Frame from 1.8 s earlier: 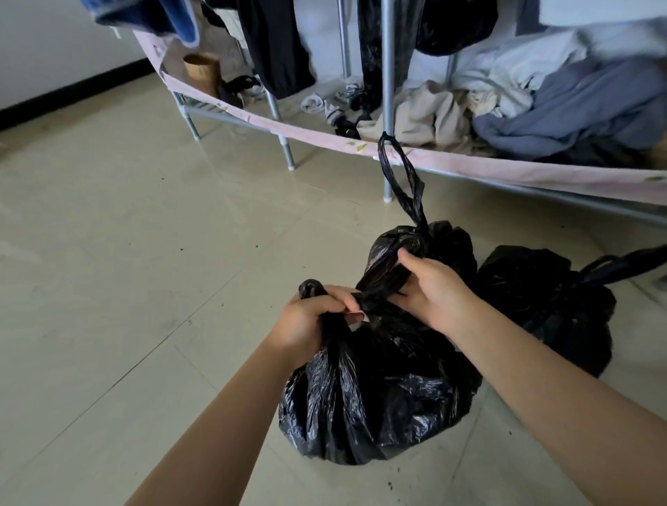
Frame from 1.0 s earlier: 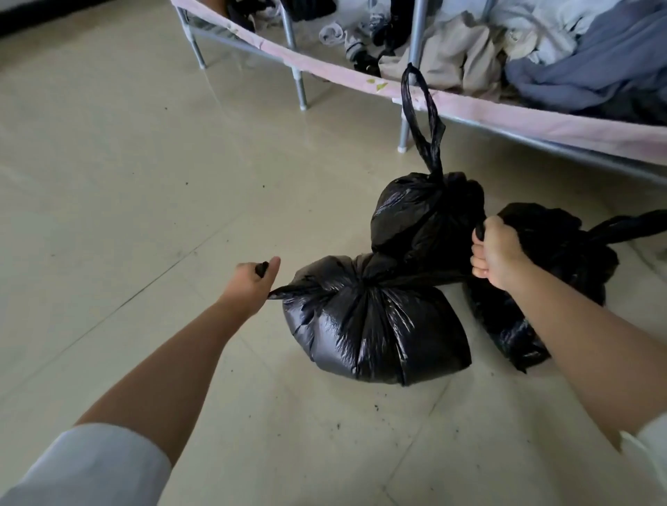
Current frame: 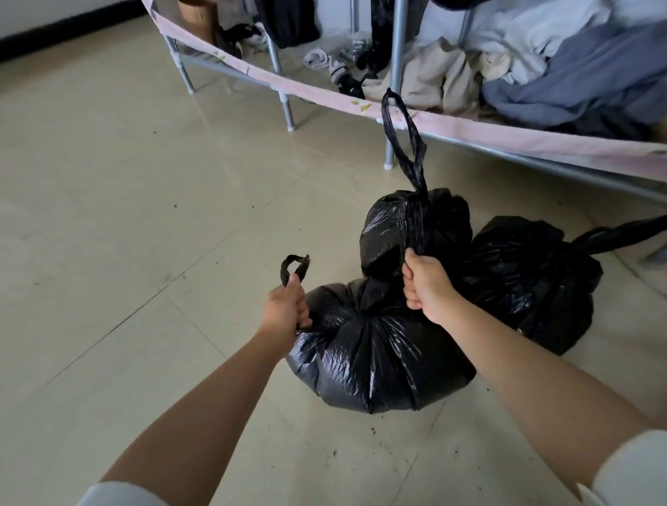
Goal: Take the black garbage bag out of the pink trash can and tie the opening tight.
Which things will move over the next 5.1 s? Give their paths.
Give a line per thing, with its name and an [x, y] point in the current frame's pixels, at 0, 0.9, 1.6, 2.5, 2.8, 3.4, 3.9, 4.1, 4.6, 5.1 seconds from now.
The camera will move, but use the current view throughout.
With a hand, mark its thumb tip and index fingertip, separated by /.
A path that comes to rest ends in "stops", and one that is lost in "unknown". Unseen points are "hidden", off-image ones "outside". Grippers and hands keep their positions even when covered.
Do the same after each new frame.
large black garbage bag: [377, 349] [391, 356] [395, 354] [399, 349] [376, 326] [380, 332] [396, 350] [398, 352] [410, 376] [412, 382]
left hand: [295, 274]/[291, 298] [381, 262]/[385, 288] [384, 278]/[370, 302] [374, 275]/[382, 303] [366, 278]/[372, 276] [358, 316]/[349, 305] [341, 292]/[352, 284] [344, 280]/[355, 279] [360, 326]/[380, 332] [382, 350]/[394, 334]
right hand: [407, 248]/[412, 274] [434, 256]/[431, 271] [439, 277]/[427, 237] [399, 260]/[430, 270] [393, 300]/[411, 323] [387, 293]/[367, 274] [383, 306]/[388, 313] [382, 307]/[396, 322] [404, 305]/[399, 301] [400, 325]/[396, 326]

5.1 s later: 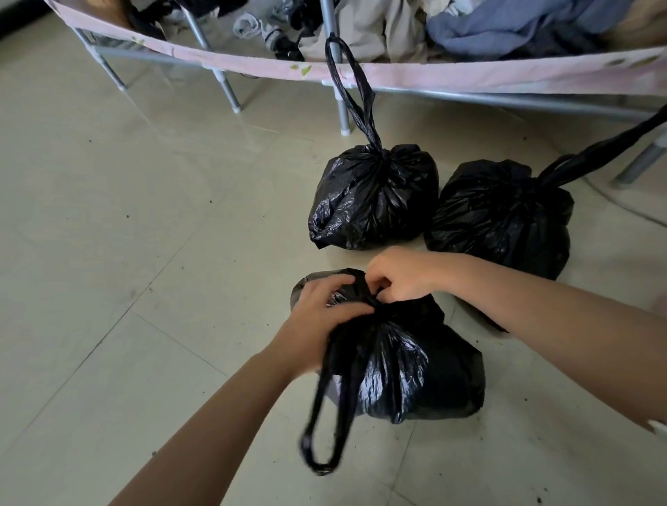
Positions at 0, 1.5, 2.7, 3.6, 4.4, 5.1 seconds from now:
large black garbage bag: [394, 353] [382, 363] [393, 283] [362, 276] [390, 301] hidden
small round black garbage bag: [374, 196] [374, 196] [374, 196] [363, 196] [376, 202] outside
tapered black garbage bag: [500, 224] [500, 224] [511, 219] [461, 220] [503, 231] hidden
left hand: [357, 327]/[367, 309] [320, 211]/[325, 229] [367, 128]/[369, 135] [308, 154]/[314, 135] [348, 152]/[356, 159] unknown
right hand: [373, 297]/[370, 299] [403, 281]/[413, 289] [440, 82]/[424, 89] [342, 122]/[352, 130] [430, 148]/[422, 147] unknown

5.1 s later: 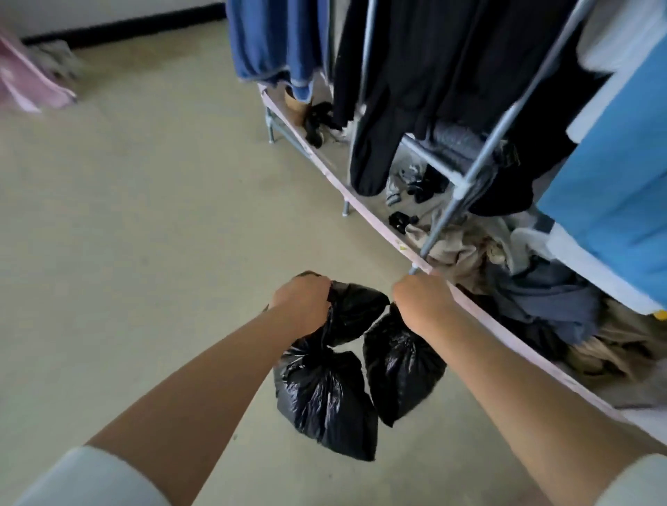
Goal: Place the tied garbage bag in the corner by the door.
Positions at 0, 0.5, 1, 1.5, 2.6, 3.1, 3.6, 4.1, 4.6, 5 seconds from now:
large black garbage bag: [326, 399] [26, 160] outside outside outside outside outside outside outside outside
small round black garbage bag: [349, 311] [92, 88] outside outside outside outside outside outside outside outside
tapered black garbage bag: [401, 365] [158, 68] outside outside outside outside outside outside outside outside
left hand: [325, 293]/[322, 291] outside outside outside outside outside outside outside outside outside
right hand: [409, 291]/[398, 292] outside outside outside outside outside outside outside outside outside

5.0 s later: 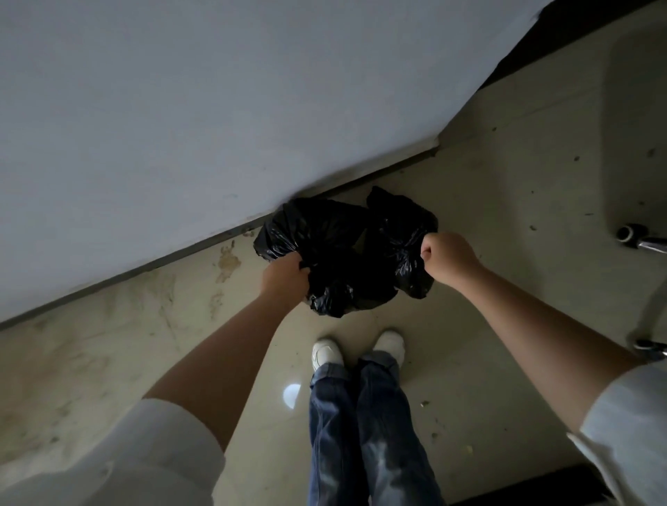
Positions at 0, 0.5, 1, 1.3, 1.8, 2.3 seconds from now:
large black garbage bag: [346, 284] [322, 303] [340, 313] [390, 300] [356, 306] [252, 317]
small round black garbage bag: [310, 227] [289, 234] [298, 239] [355, 225] [345, 232] [288, 243]
tapered black garbage bag: [403, 238] [416, 278] [428, 284] [502, 286] [446, 278] [383, 269]
left hand: [299, 263]/[296, 267] [264, 282]/[270, 277] [308, 273]/[306, 273] [342, 277]/[340, 276] [312, 277]/[319, 274] [254, 272]/[256, 265]
right hand: [430, 250]/[426, 251] [451, 286]/[447, 286] [514, 292]/[516, 293] [553, 307]/[569, 324] [483, 291]/[485, 292] [412, 260]/[410, 264]

